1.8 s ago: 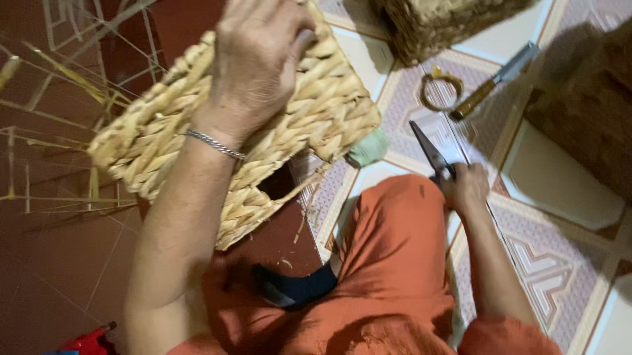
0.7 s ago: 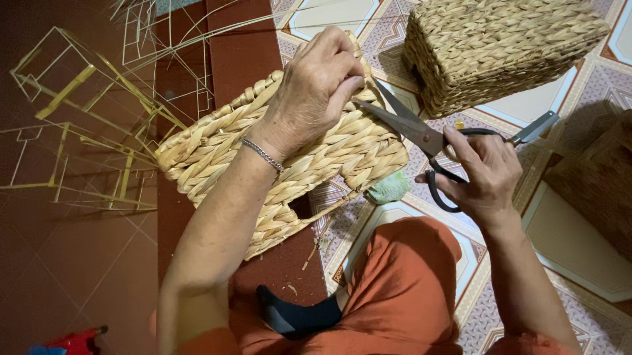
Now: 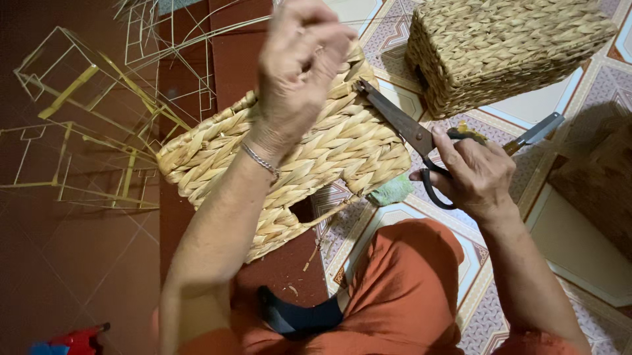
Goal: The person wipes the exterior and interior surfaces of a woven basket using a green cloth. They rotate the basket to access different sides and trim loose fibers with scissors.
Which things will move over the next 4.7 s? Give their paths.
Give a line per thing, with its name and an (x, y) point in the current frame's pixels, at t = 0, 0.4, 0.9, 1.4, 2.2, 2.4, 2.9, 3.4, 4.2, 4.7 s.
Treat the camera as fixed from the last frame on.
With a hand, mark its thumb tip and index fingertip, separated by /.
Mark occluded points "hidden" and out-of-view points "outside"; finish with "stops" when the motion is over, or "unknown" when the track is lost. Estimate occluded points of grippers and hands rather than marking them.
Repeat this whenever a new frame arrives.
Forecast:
light woven basket with handle cutouts: (286, 148) (286, 148) (286, 148) (280, 152) (284, 159) (284, 160) (287, 132) (271, 150) stops
black-handled scissors: (425, 144) (427, 143) (476, 208) (464, 209) (472, 222) stops
green cloth: (390, 189) (390, 189) (390, 189) (390, 189) (390, 189) (390, 189) (390, 189) (375, 172) (308, 124) (243, 153)
left hand: (348, 41)/(352, 42) (314, 14)/(320, 15) (353, 63)/(348, 29) (350, 74)/(349, 35) (338, 94)/(350, 49) (337, 89)/(348, 50) (205, 119)/(194, 93) (204, 127)/(194, 109) (195, 113)/(201, 106) (195, 113)/(201, 108)
right hand: (413, 171)/(434, 128) (419, 169)/(437, 132) (471, 223)/(487, 207) (449, 210)/(460, 193) (380, 182)/(406, 142) (379, 181)/(405, 141) (387, 156)/(404, 126) (391, 181)/(391, 170) (319, 136)/(323, 103) (258, 164)/(235, 147)

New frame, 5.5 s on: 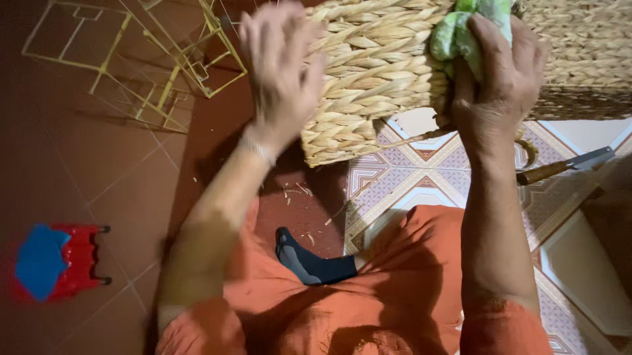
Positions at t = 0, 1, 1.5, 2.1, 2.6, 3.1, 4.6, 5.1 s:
light woven basket with handle cutouts: (407, 74) (396, 71) (397, 85) (394, 93) (390, 88) (396, 83) (276, 126) (271, 131)
green cloth: (469, 35) (465, 38) (346, 71) (384, 48) (488, 27) (521, 76) (271, 141) (381, 81)
left hand: (320, 45)/(319, 30) (350, 154)/(319, 99) (333, 157)/(299, 116) (346, 167)/(301, 129) (330, 165)/(298, 125) (341, 175)/(292, 109) (150, 172)/(160, 157) (145, 174)/(161, 158)
right hand: (470, 68)/(476, 28) (451, 66)/(467, 33) (346, 102)/(342, 75) (377, 81)/(370, 47) (466, 49)/(484, 27) (513, 73)/(520, 48) (291, 155)/(274, 131) (387, 76)/(393, 57)

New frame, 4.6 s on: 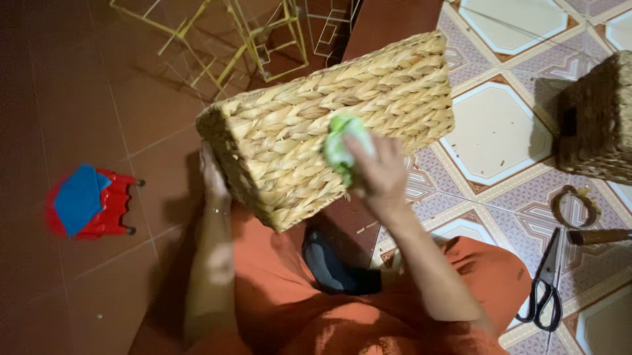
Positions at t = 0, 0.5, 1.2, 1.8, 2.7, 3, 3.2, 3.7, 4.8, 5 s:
light woven basket with handle cutouts: (331, 126) (326, 130) (410, 123) (415, 125) (406, 126) (407, 126) (408, 125) (407, 125) (403, 127) (403, 128)
green cloth: (346, 145) (465, 106) (575, 118) (550, 101) (547, 103) (549, 106) (550, 105) (548, 106) (544, 108) (544, 109)
left hand: (203, 144)/(213, 131) (198, 145)/(215, 133) (293, 150)/(317, 142) (337, 214)/(338, 208) (348, 180)/(352, 178) (344, 183)/(354, 181) (339, 176)/(351, 178) (341, 179)/(349, 183) (338, 183)/(342, 183) (338, 182)/(343, 182)
right hand: (354, 162)/(350, 136) (464, 102)/(476, 83) (571, 115)/(580, 96) (551, 107)/(549, 94) (525, 125)/(547, 100) (522, 130)/(546, 103) (521, 131)/(546, 103) (519, 134)/(546, 104) (520, 135)/(545, 106) (524, 132)/(546, 106)

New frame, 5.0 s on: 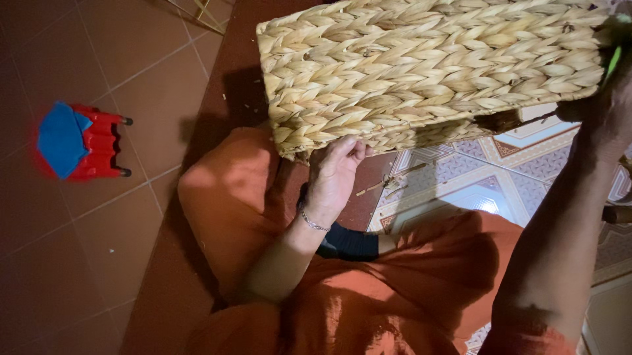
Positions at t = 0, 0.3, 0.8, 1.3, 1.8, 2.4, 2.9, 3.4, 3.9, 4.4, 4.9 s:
light woven basket with handle cutouts: (430, 72) (433, 72) (431, 73) (420, 73) (421, 72) (456, 68) (460, 70) (457, 70) (446, 72) stops
green cloth: (613, 51) (615, 52) (613, 53) (626, 46) (392, 98) (495, 158) (437, 165) (429, 162) (424, 163) (443, 174) (444, 172)
left hand: (347, 142)/(354, 141) (341, 143)/(352, 141) (344, 141)/(352, 141) (340, 134)/(348, 133) (337, 134)/(344, 127) (446, 156)/(440, 152) (493, 109)/(487, 109) (496, 115)/(490, 101) (477, 107)/(484, 102) (465, 126)/(492, 103) (463, 122)/(486, 106)
right hand: (577, 81)/(620, 47) (588, 74)/(622, 46) (612, 58)/(631, 40) (605, 71)/outside (381, 118)/(387, 91) (536, 139)/(516, 144) (447, 136)/(443, 134) (438, 141)/(440, 137) (436, 145)/(438, 135) (457, 153)/(468, 119) (457, 153)/(478, 120)

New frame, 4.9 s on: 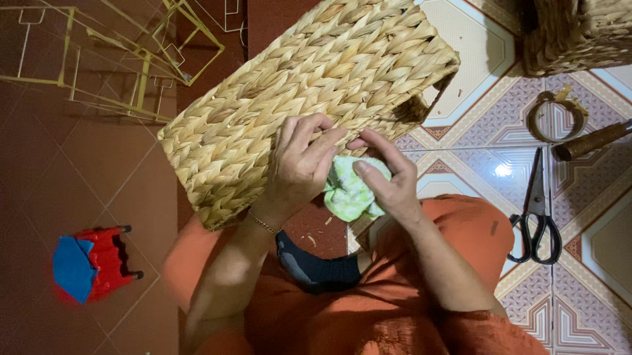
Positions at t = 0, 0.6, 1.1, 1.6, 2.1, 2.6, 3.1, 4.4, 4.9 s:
light woven basket with handle cutouts: (308, 108) (302, 104) (299, 106) (306, 104) (289, 115) (284, 114) (275, 113) (311, 90) (299, 100)
green cloth: (354, 188) (348, 176) (348, 170) (356, 174) (465, 127) (375, 56) (265, 109) (211, 123) (317, 55)
left hand: (334, 147)/(342, 128) (332, 142)/(335, 123) (330, 143)/(335, 127) (338, 150)/(344, 125) (354, 136)/(350, 137) (347, 156)/(331, 136) (244, 199)/(193, 168) (255, 193)/(219, 170) (245, 189)/(195, 168)
right hand: (359, 167)/(364, 131) (353, 150)/(355, 134) (356, 133)/(353, 131) (360, 126)/(350, 129) (537, 101)/(525, 95) (371, 88)/(376, 51) (278, 124)/(248, 104) (235, 128)/(219, 125) (317, 42)/(324, 16)

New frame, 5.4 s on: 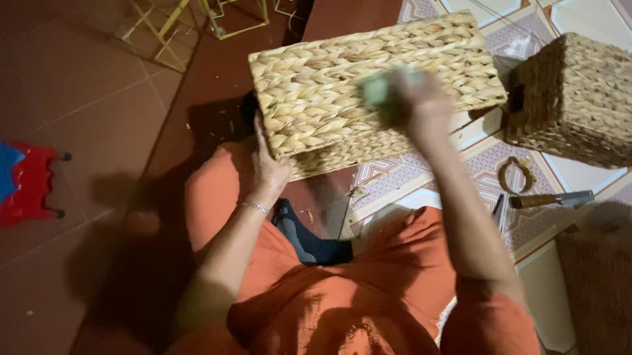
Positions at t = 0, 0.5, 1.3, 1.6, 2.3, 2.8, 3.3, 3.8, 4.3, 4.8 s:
light woven basket with handle cutouts: (377, 94) (385, 95) (381, 103) (367, 103) (354, 106) (356, 102) (362, 105) (369, 103) (383, 101) (383, 107)
green cloth: (390, 92) (346, 104) (446, 80) (318, 107) (464, 91) (466, 91) (467, 88) (335, 106) (344, 71) (414, 51)
left hand: (281, 149)/(255, 112) (291, 144)/(264, 113) (296, 142)/(268, 108) (262, 128)/(249, 89) (258, 127)/(242, 84) (260, 127)/(245, 87) (270, 146)/(249, 107) (274, 155)/(251, 126) (282, 156)/(257, 126) (284, 164)/(258, 133)
right hand: (400, 87)/(393, 70) (361, 114)/(346, 82) (448, 77)/(460, 58) (337, 125)/(325, 105) (457, 97)/(481, 78) (459, 99)/(480, 78) (464, 96)/(482, 79) (337, 107)/(339, 84) (349, 84)/(337, 65) (416, 48)/(431, 37)

